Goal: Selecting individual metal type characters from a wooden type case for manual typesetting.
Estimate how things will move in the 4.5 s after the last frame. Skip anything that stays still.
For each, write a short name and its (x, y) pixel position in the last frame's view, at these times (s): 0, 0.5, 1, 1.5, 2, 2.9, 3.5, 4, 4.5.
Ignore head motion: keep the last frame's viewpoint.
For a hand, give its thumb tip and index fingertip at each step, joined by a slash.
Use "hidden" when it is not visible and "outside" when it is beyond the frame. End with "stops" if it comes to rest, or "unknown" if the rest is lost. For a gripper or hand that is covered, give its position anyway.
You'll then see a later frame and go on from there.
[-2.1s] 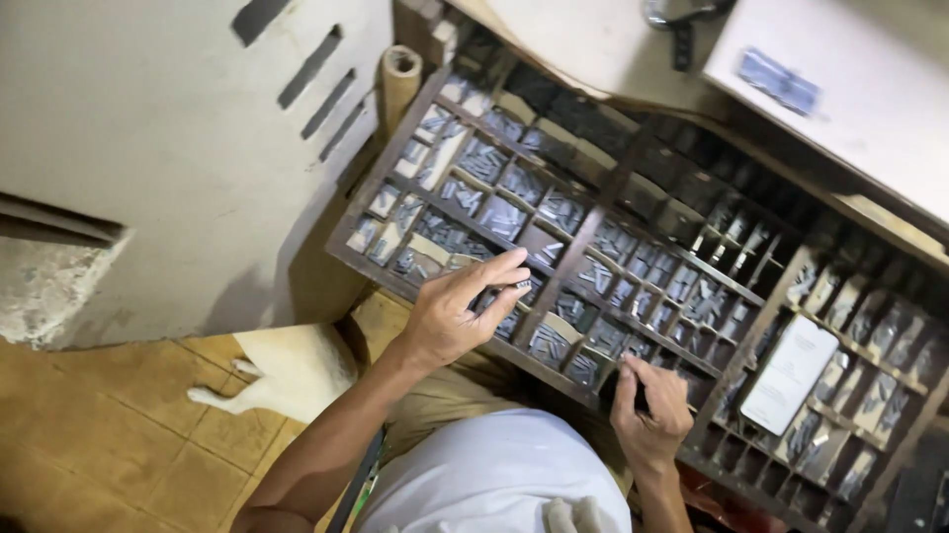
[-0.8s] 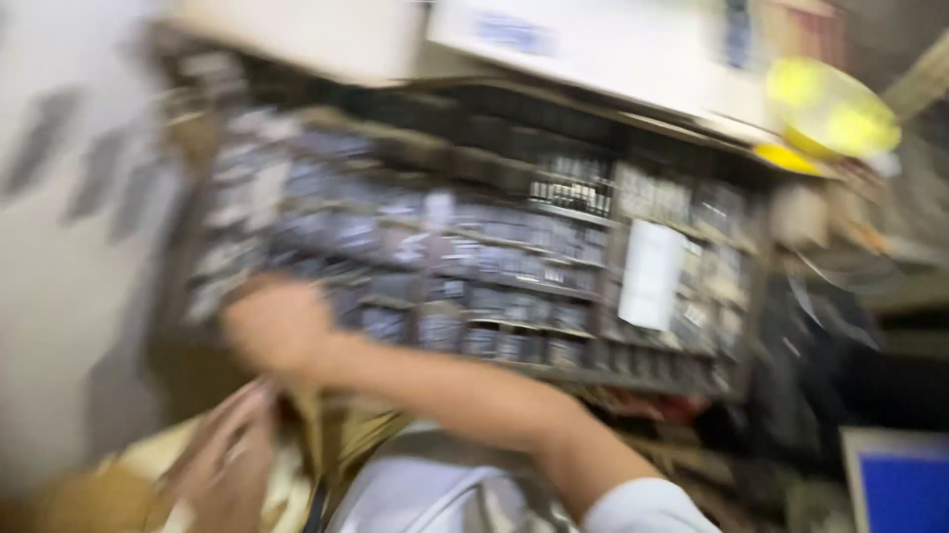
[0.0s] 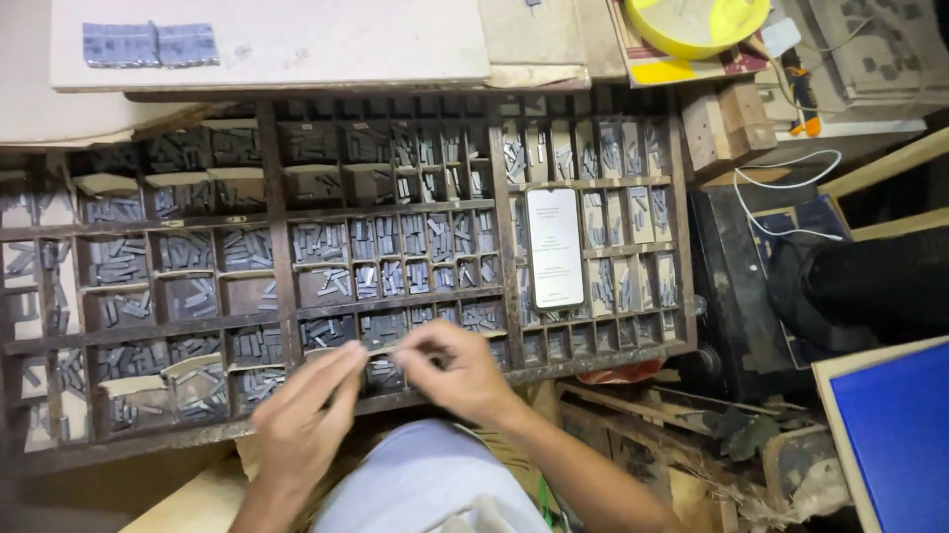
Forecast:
short row of metal type: (360, 354) (396, 341) (415, 351) (395, 372) hidden hidden hidden hidden (290, 406)
metal type piece: (389, 351) (449, 336) (466, 328) (413, 364) hidden hidden hidden hidden hidden
left hand: (360, 369)/(360, 352) (400, 352)/(396, 334) (413, 351)/(416, 336) (383, 376)/(396, 366) (246, 373)/(246, 359) (213, 365)/(204, 365) (219, 365)/(205, 358) (312, 389)/(311, 385) (276, 418)/(287, 400)
right hand: (398, 357)/(391, 350) (462, 336)/(454, 322) (482, 329)/(478, 314) (426, 362)/(419, 351) (227, 238)/(229, 236) (489, 260)/(480, 248) (572, 240)/(567, 228) (440, 334)/(435, 315) (315, 398)/(304, 361)

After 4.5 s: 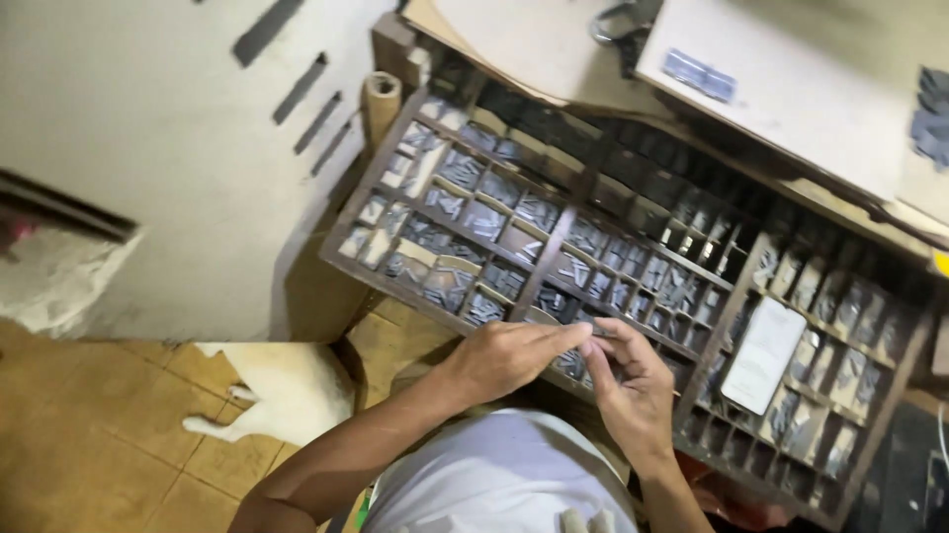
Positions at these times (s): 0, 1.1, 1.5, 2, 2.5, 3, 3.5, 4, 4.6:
short row of metal type: (583, 338) hidden hidden hidden hidden (588, 318) (600, 326) (518, 303) (499, 313)
metal type piece: hidden hidden hidden hidden (622, 257) (632, 321) hidden hidden hidden
left hand: (560, 339)/(590, 331) (459, 289)/(470, 286) (488, 294)/(514, 278) (495, 288)/(512, 281) (521, 285)/(534, 279) (593, 318)/(607, 293) (592, 328)/(608, 303) (516, 313)/(531, 292) (495, 316)/(507, 311)
right hand: (584, 344)/(594, 314) (491, 217)/(490, 214) (512, 285)/(505, 262) (589, 195)/(586, 193) (627, 264)/(629, 247) (643, 325)/(641, 313) (612, 322)/(596, 320) (545, 341)/(540, 338) (543, 341)/(543, 340)

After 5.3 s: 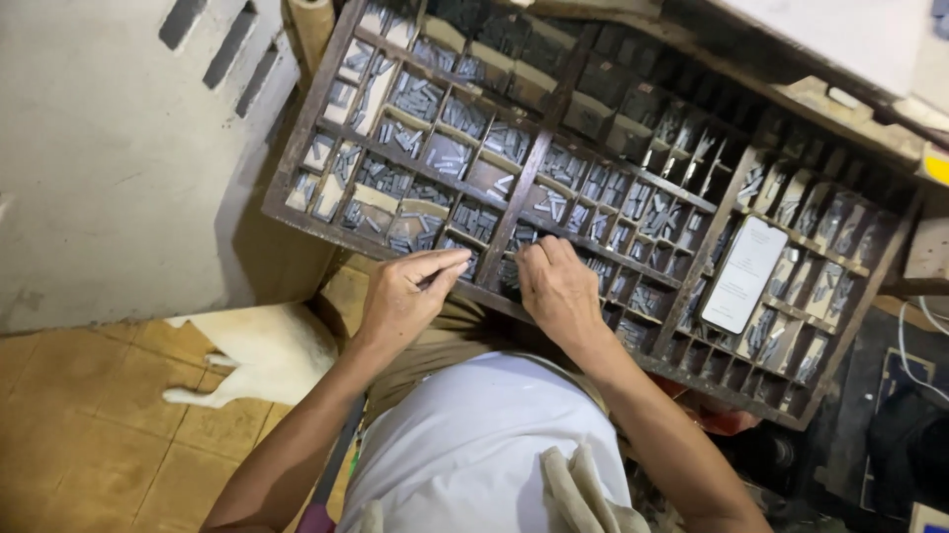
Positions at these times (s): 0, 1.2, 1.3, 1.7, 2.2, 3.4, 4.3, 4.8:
short row of metal type: (466, 262) (519, 292) (525, 293) (552, 299) (555, 285) (575, 297) (627, 299) (674, 234)
left hand: (461, 263)/(475, 255) (529, 296)/(545, 264) (532, 297)/(552, 264) (554, 301)/(579, 271) (561, 291)/(573, 255) (586, 301)/(601, 272) (600, 293)/(647, 270) (609, 306)/(652, 285)
right hand: (522, 255)/(530, 256) (580, 302)/(590, 273) (584, 302)/(601, 269) (582, 303)/(606, 266) (582, 296)/(590, 271) (609, 319)/(615, 289) (634, 305)/(651, 287) (632, 307)/(642, 293)

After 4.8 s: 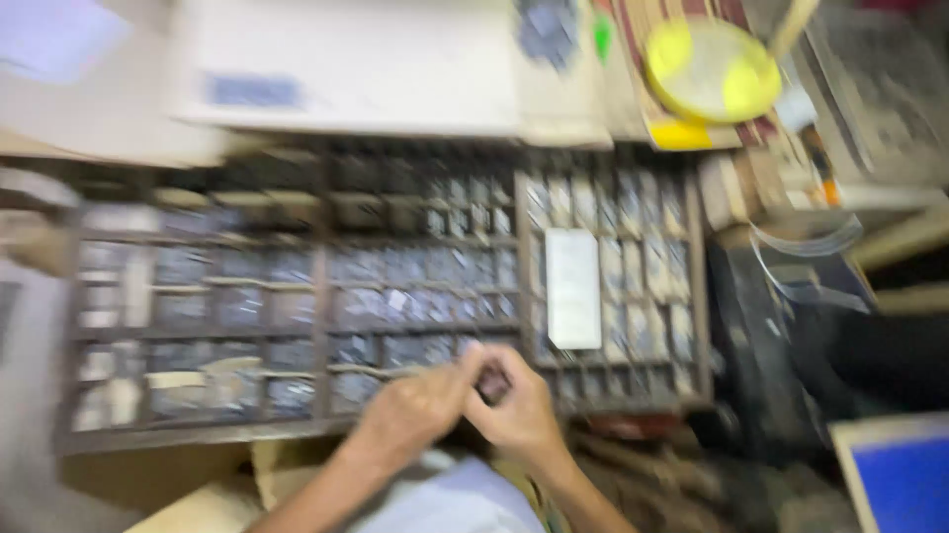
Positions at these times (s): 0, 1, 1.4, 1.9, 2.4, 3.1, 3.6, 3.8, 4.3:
short row of metal type: (453, 301) (435, 87) (390, 96) (376, 97) (362, 99) stops
left hand: (447, 383)/(472, 348) (329, 380)/(299, 338) (203, 250)/(141, 181) (226, 160)/(179, 76) (226, 194)/(137, 73) (241, 368)/(207, 332) (232, 367)/(200, 335) (232, 367)/(199, 335) (222, 367)/(197, 336)
right hand: (458, 380)/(466, 359) (400, 87)/(431, 60) (344, 81)/(359, 63) (316, 114)/(315, 121) (551, 57)/(544, 48) (404, 79)/(402, 92) (352, 74)/(360, 98) (320, 71)/(361, 73) (315, 60)/(370, 59)

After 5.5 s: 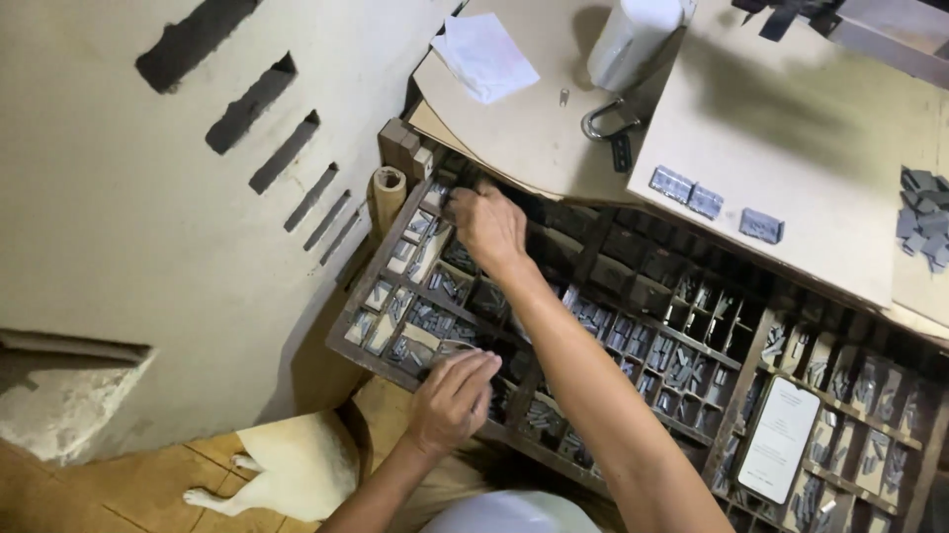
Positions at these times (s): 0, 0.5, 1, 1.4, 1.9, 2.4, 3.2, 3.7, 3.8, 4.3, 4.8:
metal type piece: hidden hidden hidden (531, 316) (670, 455) (653, 479) (547, 415) (450, 351) (461, 339) (467, 333) hidden
left hand: (485, 374)/(498, 360) (497, 372)/(507, 360) (491, 373)/(502, 366) (499, 372)/(502, 361) (653, 467)/(667, 451) (644, 484)/(665, 477) (539, 426)/(549, 413) (452, 362)/(455, 352) (461, 347)/(464, 337) (466, 337)/(470, 330) (478, 335)/(477, 331)
right hand: (469, 208)/(459, 213) (429, 202)/(425, 193) (437, 200)/(414, 184) (537, 336)/(526, 318) (688, 459)/(684, 441) (654, 481)/(650, 468) (623, 444)/(616, 431) (635, 391)/(628, 380) (634, 396)/(629, 386) (627, 407)/(621, 397) (553, 428)/(552, 434)

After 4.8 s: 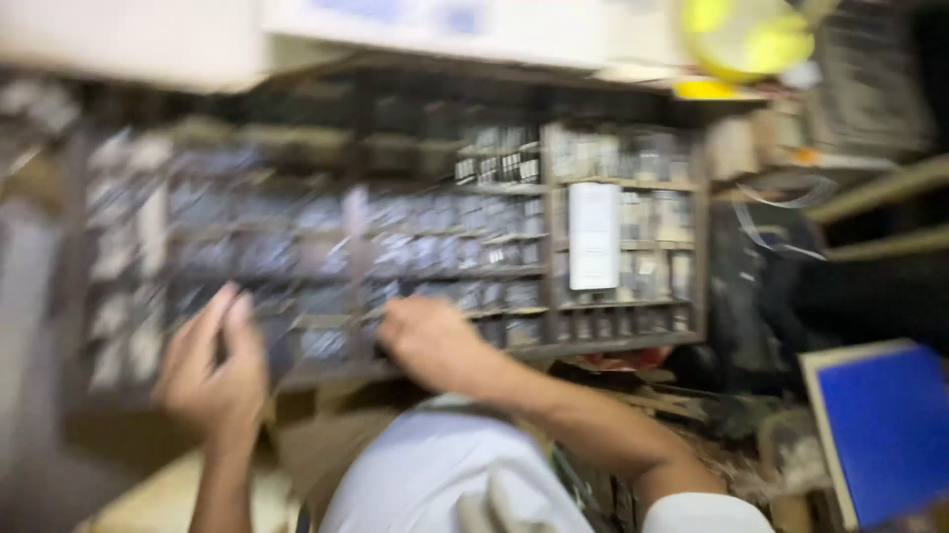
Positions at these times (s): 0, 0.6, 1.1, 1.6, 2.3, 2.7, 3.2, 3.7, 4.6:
metal type piece: hidden (527, 292) (542, 309) (532, 314) hidden hidden hidden hidden hidden
left hand: (236, 295)/(229, 292) (429, 335)/(434, 318) (488, 336)/(491, 318) (503, 332)/(519, 323) (400, 359)/(414, 349) (396, 350)/(412, 334) (411, 341)/(418, 324) (478, 334)/(498, 327) (440, 341)/(450, 326)
right hand: (391, 338)/(393, 343) (532, 300)/(529, 286) (552, 311)/(548, 305) (543, 311)/(538, 312) (529, 271)/(523, 266) (523, 265)/(512, 268) (520, 254)/(519, 266) (511, 315)/(510, 321) (617, 250)/(603, 230)

